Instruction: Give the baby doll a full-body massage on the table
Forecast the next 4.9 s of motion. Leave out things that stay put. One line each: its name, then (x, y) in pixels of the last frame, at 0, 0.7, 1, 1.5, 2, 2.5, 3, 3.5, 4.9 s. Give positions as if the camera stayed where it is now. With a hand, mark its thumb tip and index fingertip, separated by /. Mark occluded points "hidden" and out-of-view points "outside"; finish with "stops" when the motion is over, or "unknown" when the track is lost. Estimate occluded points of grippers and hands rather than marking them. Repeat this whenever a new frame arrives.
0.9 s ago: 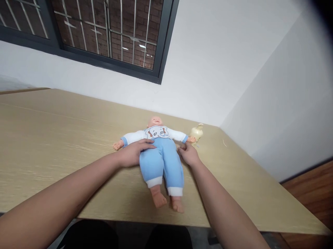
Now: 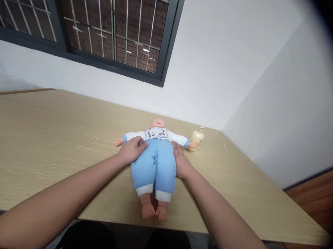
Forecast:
left hand: (148, 143)/(144, 146) (148, 147)/(142, 138) (152, 151)/(152, 139) (151, 151)/(146, 129) (150, 143)/(139, 127) (153, 152)/(160, 141) (152, 152)/(156, 140) (151, 151)/(152, 138) (151, 151)/(145, 135)
right hand: (164, 161)/(169, 141) (161, 170)/(161, 150) (166, 155)/(164, 147) (163, 164)/(160, 149) (156, 185)/(143, 168) (168, 153)/(164, 144) (166, 167)/(159, 149) (153, 189)/(137, 175) (153, 189)/(138, 177)

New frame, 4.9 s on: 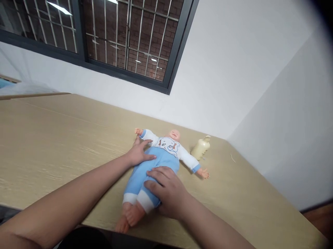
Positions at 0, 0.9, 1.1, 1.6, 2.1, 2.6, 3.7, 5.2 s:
left hand: (156, 158)/(151, 141) (157, 158)/(164, 146) (157, 157)/(162, 145) (155, 156)/(149, 140) (155, 157)/(155, 143) (157, 158)/(163, 144) (156, 158)/(161, 145) (155, 158)/(153, 143)
right hand: (157, 198)/(144, 184) (168, 166)/(160, 160) (164, 171)/(161, 162) (147, 205)/(142, 191) (155, 178)/(155, 171) (165, 164)/(163, 159) (160, 174)/(157, 166) (146, 203)/(144, 193)

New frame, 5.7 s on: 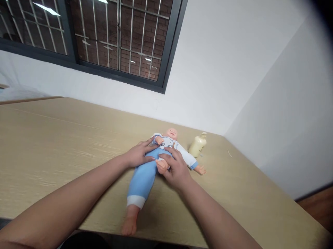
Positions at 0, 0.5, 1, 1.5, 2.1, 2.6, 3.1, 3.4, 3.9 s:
left hand: (155, 159)/(159, 144) (154, 158)/(157, 144) (153, 158)/(150, 146) (154, 157)/(151, 150) (154, 156)/(152, 153) stops
right hand: (160, 165)/(159, 157) (155, 171)/(156, 162) (148, 195)/(145, 182) (147, 199)/(144, 181) (152, 192)/(150, 169) (165, 179)/(158, 164) (173, 184)/(159, 166) (175, 180)/(163, 165) (172, 181)/(169, 157)

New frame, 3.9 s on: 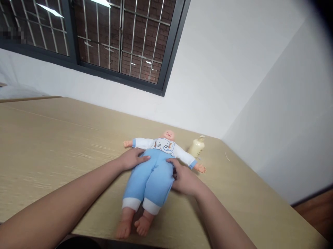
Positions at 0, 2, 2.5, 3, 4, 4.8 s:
baby doll in blue and white outfit: (157, 159) (145, 161) (138, 162) (147, 161) (153, 165) (155, 167)
right hand: (170, 184)/(167, 160) (158, 194)/(164, 168) (159, 179)/(167, 150) (164, 175)/(170, 151) (164, 169)/(168, 153) (163, 172)/(160, 158)

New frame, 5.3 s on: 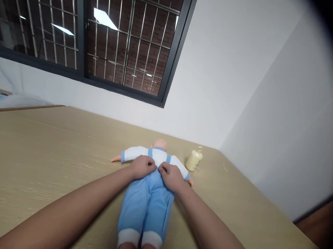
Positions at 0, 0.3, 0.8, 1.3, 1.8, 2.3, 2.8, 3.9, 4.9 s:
left hand: (156, 166)/(151, 172) (156, 162)/(151, 168) (156, 162)/(156, 164) (157, 162)/(154, 167) (157, 161)/(158, 159) (157, 161)/(158, 158) (157, 161)/(156, 161) (157, 162)/(160, 156) (153, 159)/(151, 155)
right hand: (162, 168)/(160, 173) (160, 165)/(160, 170) (160, 165)/(159, 166) (161, 161)/(163, 169) (163, 162)/(161, 164) (163, 162)/(161, 161) (163, 162)/(161, 163) (162, 162)/(160, 156) (168, 162)/(168, 156)

